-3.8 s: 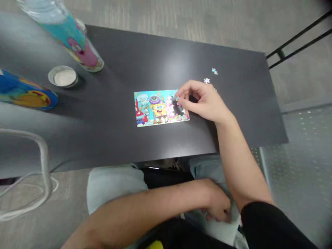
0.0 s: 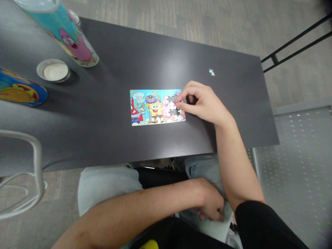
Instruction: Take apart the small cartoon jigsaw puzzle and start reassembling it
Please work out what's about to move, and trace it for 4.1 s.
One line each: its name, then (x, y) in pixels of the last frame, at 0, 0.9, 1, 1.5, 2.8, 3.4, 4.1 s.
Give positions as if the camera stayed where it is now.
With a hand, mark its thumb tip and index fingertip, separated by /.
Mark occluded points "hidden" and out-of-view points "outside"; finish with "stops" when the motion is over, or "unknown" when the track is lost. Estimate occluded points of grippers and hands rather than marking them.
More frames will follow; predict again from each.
white and blue jigsaw piece: hidden hidden hidden hidden (202, 89) (177, 109) (177, 109)
right hand: (177, 105)/(176, 106) (174, 104)/(177, 101) (174, 105)/(177, 101) (174, 105)/(176, 99) (199, 95)/(198, 89) (176, 114)/(178, 113) (206, 77)/(208, 77)

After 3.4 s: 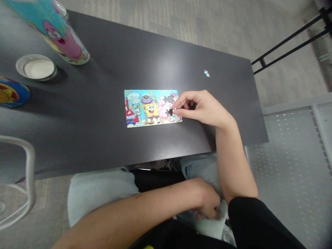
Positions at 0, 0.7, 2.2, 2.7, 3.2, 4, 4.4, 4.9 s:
blue and pink jigsaw piece: (206, 73) (206, 72) (180, 90) (173, 96) stops
pink jigsaw piece: (207, 101) (207, 101) hidden hidden hidden (204, 102) (192, 101) (169, 109)
left hand: (208, 231)/(205, 220) (206, 226)/(205, 220) (206, 228)/(205, 222) (206, 230)/(205, 221) (209, 236)/(205, 221) (205, 222)/(207, 219) (208, 223)/(206, 220) (209, 222)/(205, 220)
right hand: (173, 114)/(175, 113) (202, 78)/(204, 78) (172, 99)/(176, 94) (167, 103)/(169, 99) (168, 103)/(171, 100) (203, 104)/(206, 103) (189, 103)/(192, 98) (166, 117)/(169, 110)

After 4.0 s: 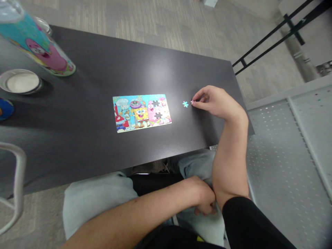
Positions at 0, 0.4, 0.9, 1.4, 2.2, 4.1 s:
pink jigsaw piece: (192, 102) (179, 103) (158, 112) (161, 112) (160, 115) hidden
turquoise jigsaw piece: (185, 104) (185, 104) hidden hidden (184, 105) (158, 100)
left hand: (205, 219)/(205, 215) (207, 219)/(203, 216) (208, 219)/(203, 217) (209, 217)/(203, 216) (209, 222)/(201, 216) (205, 216)/(199, 208)
right hand: (191, 105)/(194, 103) (176, 105)/(179, 100) (155, 120)/(158, 113) (157, 118)/(160, 109) (182, 108)/(187, 106) (152, 105)/(160, 99)

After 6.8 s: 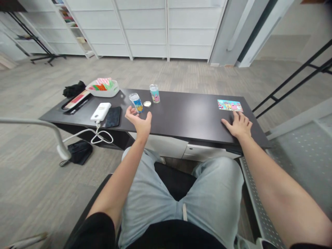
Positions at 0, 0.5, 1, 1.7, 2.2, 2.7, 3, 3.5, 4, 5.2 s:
blue cartoon puzzle tube: (136, 103) (137, 102) (166, 108) (173, 108) (171, 108) (168, 106) (168, 106) stops
left hand: (149, 112)/(132, 104) (143, 107)/(135, 104) (162, 112)/(162, 104) (166, 111)/(171, 102) (167, 110)/(169, 101) (165, 110)/(167, 100) (164, 110)/(165, 100) (165, 109)/(166, 100) (164, 108)/(165, 100) (164, 104)/(165, 98)

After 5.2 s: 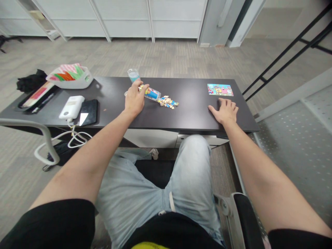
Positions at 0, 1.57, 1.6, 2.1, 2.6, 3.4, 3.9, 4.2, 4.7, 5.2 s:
blue cartoon puzzle tube: (150, 93) (147, 95) (147, 93) (148, 91) (114, 96) stops
left hand: (147, 93)/(148, 86) (151, 104)/(142, 91) (149, 104)/(142, 90) (145, 91)/(141, 80) (127, 101)/(113, 98) (178, 109)/(166, 95) (171, 99)/(171, 100) (170, 100)/(171, 98) (168, 95)/(169, 94) (169, 95)/(168, 94)
right hand: (210, 106)/(219, 100) (210, 106)/(219, 101) (210, 106)/(219, 100) (210, 106)/(219, 100) (210, 106)/(219, 101) (209, 100)/(219, 95) stops

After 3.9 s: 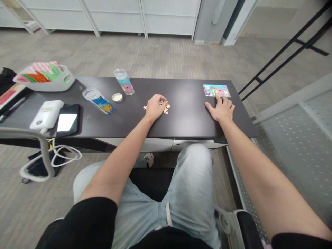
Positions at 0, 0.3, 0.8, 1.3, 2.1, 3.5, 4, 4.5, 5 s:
pile of loose jigsaw pieces: (163, 107) (163, 106) (162, 106) (163, 106) (162, 107) (161, 102) (166, 96) stops
left hand: (165, 103)/(165, 104) (165, 104)/(166, 101) (162, 98)/(163, 98) (163, 99)/(163, 98) (160, 100)/(159, 97) (172, 113)/(154, 95) (171, 99)/(171, 96) (171, 101)/(155, 88) (168, 100)/(166, 92)
right hand: (206, 103)/(217, 97) (206, 103)/(217, 97) (206, 103)/(217, 97) (206, 103)/(218, 97) (207, 104)/(217, 98) (207, 103)/(217, 98) (207, 103)/(216, 97) (208, 104)/(217, 98) (179, 103)/(180, 93)

